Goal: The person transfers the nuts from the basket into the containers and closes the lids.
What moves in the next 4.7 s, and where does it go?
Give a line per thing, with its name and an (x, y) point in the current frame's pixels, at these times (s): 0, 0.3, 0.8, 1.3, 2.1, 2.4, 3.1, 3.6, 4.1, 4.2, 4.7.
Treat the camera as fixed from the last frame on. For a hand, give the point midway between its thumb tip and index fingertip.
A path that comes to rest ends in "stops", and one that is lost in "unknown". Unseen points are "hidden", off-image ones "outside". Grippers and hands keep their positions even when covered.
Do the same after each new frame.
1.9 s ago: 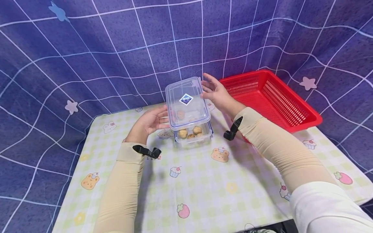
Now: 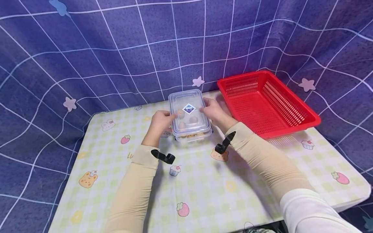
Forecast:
left hand: (172, 115) (172, 117) (173, 119) (174, 117) (173, 118) (173, 121) (172, 114) (172, 114) (165, 110) (162, 109) (160, 108)
right hand: (197, 103) (197, 105) (198, 105) (199, 106) (199, 107) (200, 109) (199, 109) (199, 109) (206, 103) (210, 102) (209, 101)

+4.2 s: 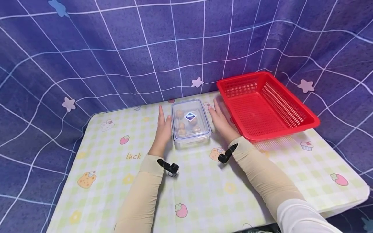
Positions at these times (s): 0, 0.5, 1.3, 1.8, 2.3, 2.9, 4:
left hand: (161, 110) (159, 109) (159, 109) (177, 113) (183, 113) stops
right hand: (209, 103) (208, 102) (209, 101) (196, 107) (192, 111) stops

